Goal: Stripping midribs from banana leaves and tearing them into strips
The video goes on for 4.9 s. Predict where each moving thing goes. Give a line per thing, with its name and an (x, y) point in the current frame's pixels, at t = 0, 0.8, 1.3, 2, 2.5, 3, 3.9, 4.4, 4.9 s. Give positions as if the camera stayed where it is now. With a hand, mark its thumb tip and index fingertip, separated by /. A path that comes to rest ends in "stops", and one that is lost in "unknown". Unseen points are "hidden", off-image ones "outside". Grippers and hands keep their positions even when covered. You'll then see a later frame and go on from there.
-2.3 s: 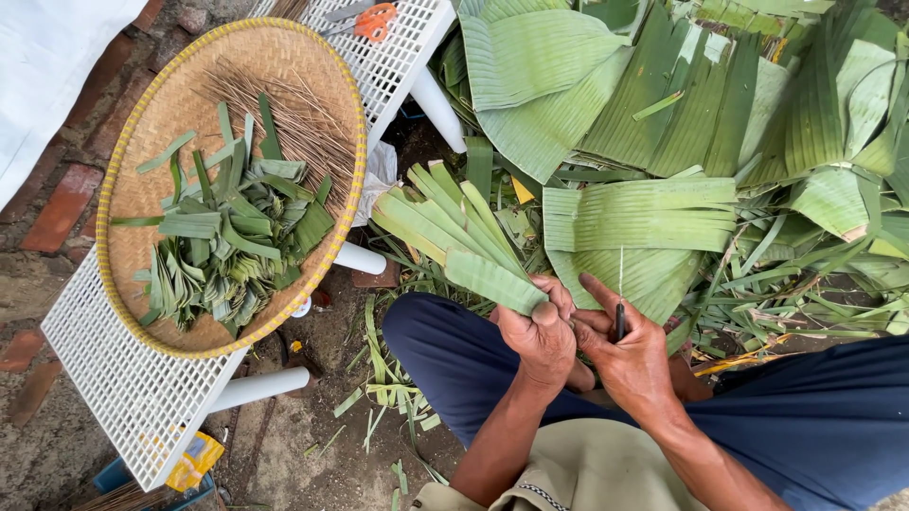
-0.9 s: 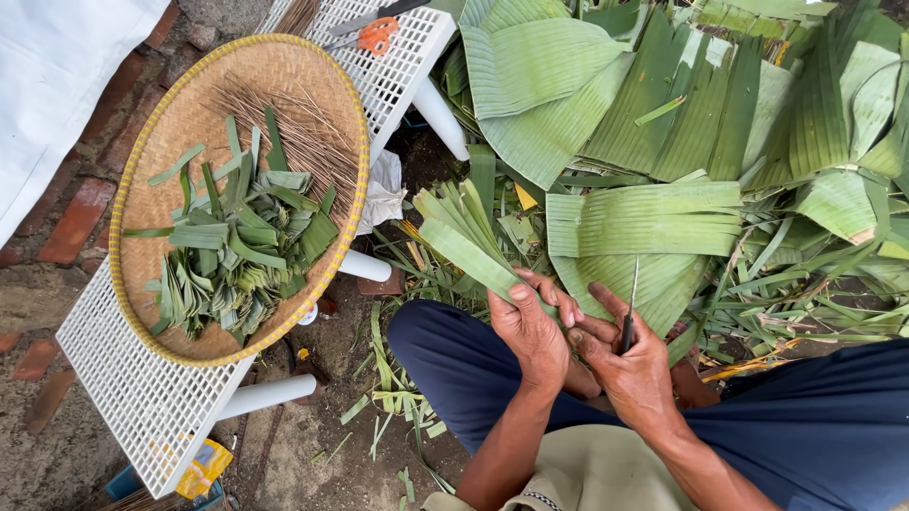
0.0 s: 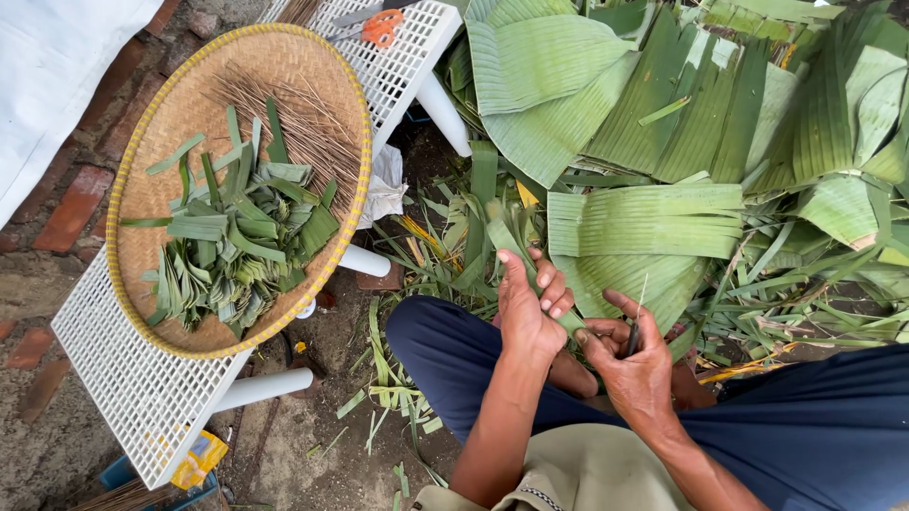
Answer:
bunch of banana leaf strips: (523, 264) (640, 275) (599, 282) (610, 308) (600, 309) (602, 304) (602, 317) stops
small black-handled knife: (635, 322) (671, 267) (669, 267) (645, 306) (645, 305) (646, 319) (639, 319) stops
left hand: (498, 256)/(533, 254) (638, 325)/(607, 304) (597, 299)/(617, 301) (609, 311)/(620, 317) (593, 297)/(614, 318) (600, 310)/(613, 317) (600, 309)/(617, 324) (602, 318)/(620, 324) (601, 324)/(614, 318)
right hand: (584, 341)/(609, 296) (619, 287)/(668, 253) (666, 277)/(665, 252) (662, 303)/(638, 293) (660, 299)/(626, 296) (657, 310)/(665, 355) (651, 319)/(626, 299) stops

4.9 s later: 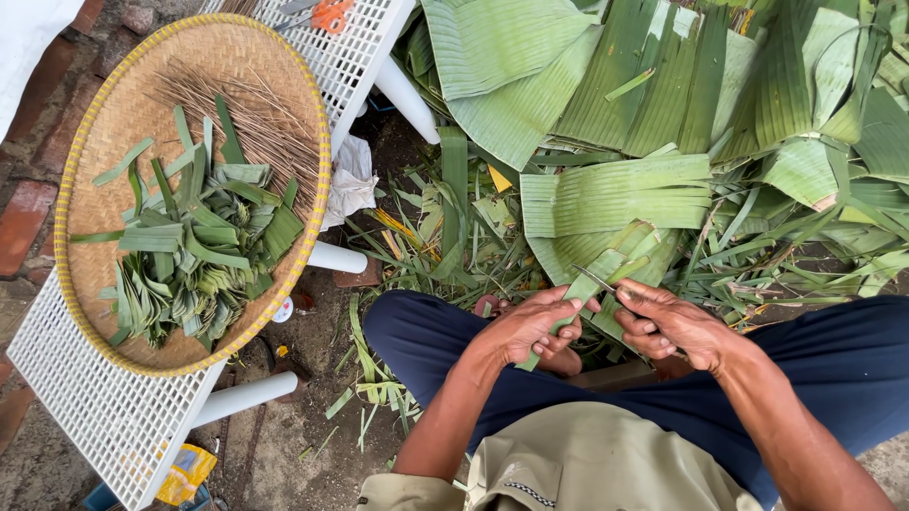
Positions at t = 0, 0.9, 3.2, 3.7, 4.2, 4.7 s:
bunch of banana leaf strips: (577, 295) (583, 323) (135, 292) hidden hidden hidden
small black-handled knife: (611, 288) (600, 272) hidden outside (900, 228) (539, 183)
left hand: (578, 302)/(591, 295) (616, 293)/(601, 304) (160, 308)/(164, 299) (151, 218)/(116, 240) (407, 272)/(384, 250) (433, 249)/(434, 231)
right hand: (624, 296)/(601, 280) (645, 299)/(601, 261) unknown

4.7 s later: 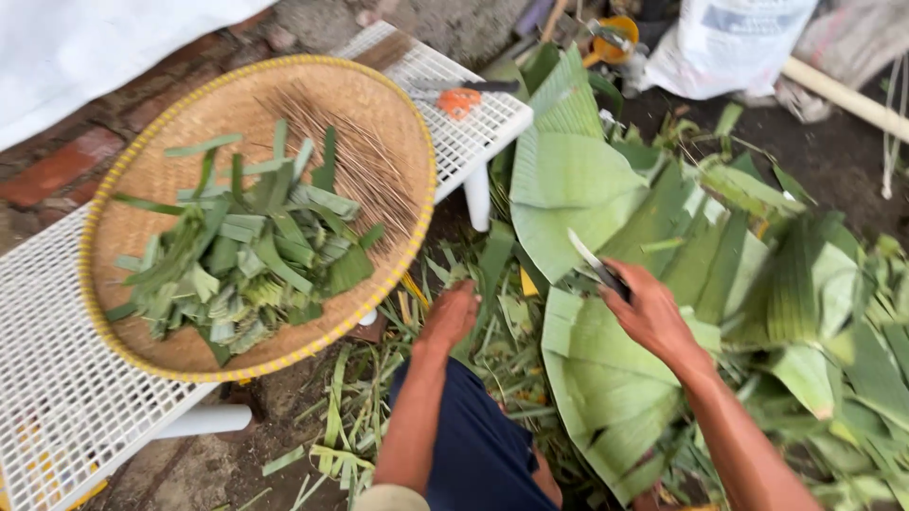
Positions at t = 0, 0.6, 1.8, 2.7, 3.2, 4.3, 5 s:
small black-handled knife: (599, 267) (444, 124) stops
pale green split banana leaf piece: (611, 380) (611, 380) (611, 380) (703, 324) (713, 329) (644, 357) (623, 348)
long leaf strip with dry tip: hidden hidden hidden (774, 292) (792, 261) hidden hidden
left hand: (473, 298)/(475, 282) (458, 317)/(460, 324) (451, 294)/(453, 293) (596, 324)/(594, 349) (599, 281)/(627, 299) (607, 378)/(609, 372) (608, 374)/(602, 357)
right hand: (602, 294)/(603, 260) (502, 175)/(510, 149) (645, 369)/(645, 370) (706, 341)/(712, 345) (734, 320)/(741, 319) (688, 368)/(697, 348) (677, 390)/(665, 407)

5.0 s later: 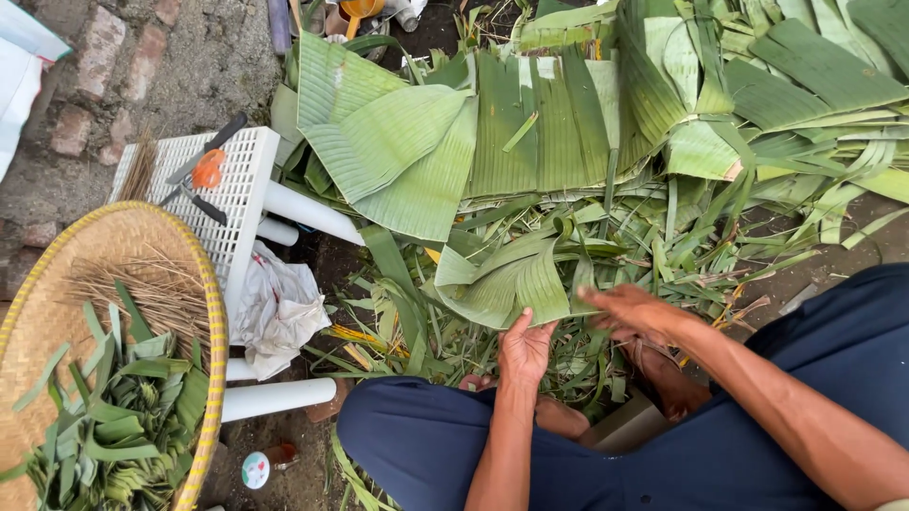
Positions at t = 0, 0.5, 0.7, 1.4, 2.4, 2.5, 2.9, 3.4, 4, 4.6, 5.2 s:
long leaf strip with dry tip: hidden (567, 230) (570, 192) (573, 203) (587, 200) (587, 199) (573, 218) (571, 214) (562, 223) (567, 209) (568, 226)
left hand: (528, 309)/(519, 296) (533, 314)/(522, 297) (534, 316)/(515, 297) (560, 320)/(546, 299) (556, 314)/(544, 295) (555, 315)/(542, 297) (551, 315)/(537, 295) (553, 318)/(534, 298) (558, 314)/(529, 300) stops
right hand: (574, 288)/(590, 306) (566, 311)/(567, 305) (570, 297)/(572, 290) (587, 285)/(586, 273) (590, 282)/(592, 269) (590, 282)/(590, 270) (586, 286)/(585, 278) (586, 294)/(582, 284) (571, 304)/(574, 304) (576, 293)/(574, 283) (568, 303)/(575, 305)

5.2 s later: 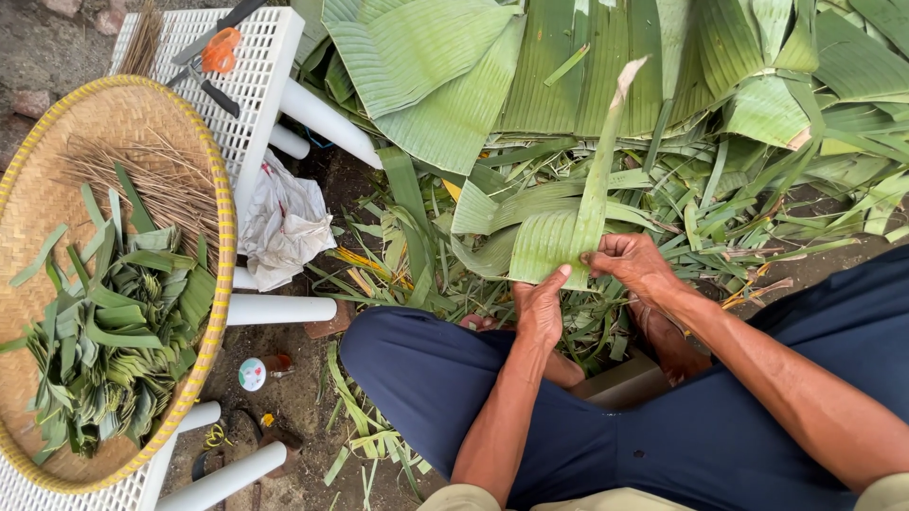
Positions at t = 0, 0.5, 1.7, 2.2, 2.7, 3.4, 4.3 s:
long leaf strip with dry tip: (598, 177) (591, 175) (589, 216) (620, 151) (662, 178) (637, 196) (601, 181)
left hand: (574, 269)/(545, 250) (578, 269)/(545, 251) (560, 262)/(545, 259) (558, 258)/(570, 263) (557, 262)/(572, 267) (570, 257)/(588, 267) (536, 251)/(534, 237)
right hand: (585, 260)/(592, 264) (585, 262)/(593, 268) (582, 238)/(585, 250) (593, 219)/(592, 234) (615, 210)/(616, 216) (626, 225)/(615, 231) (638, 221)/(618, 240)

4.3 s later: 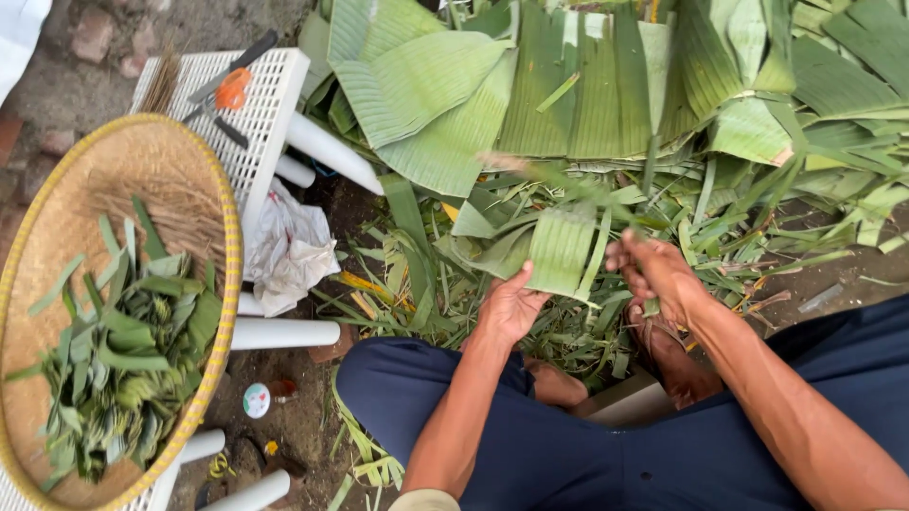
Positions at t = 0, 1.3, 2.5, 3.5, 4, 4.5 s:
pale green split banana leaf piece: (537, 248) (549, 245) (555, 246) (553, 249) (547, 245) (549, 240)
long leaf strip with dry tip: (589, 196) (603, 160) (605, 163) (617, 174) (640, 162) (633, 162)
left hand: (530, 265)/(528, 252) (571, 281)/(547, 263) (567, 290)/(555, 270) (571, 278)/(560, 267) (576, 270)/(576, 264) (580, 275)/(583, 261)
right hand: (627, 232)/(608, 252) (600, 258)/(604, 255) (598, 244)/(608, 248) (599, 268)/(609, 260) (612, 254)/(620, 255) (618, 254)/(625, 256)

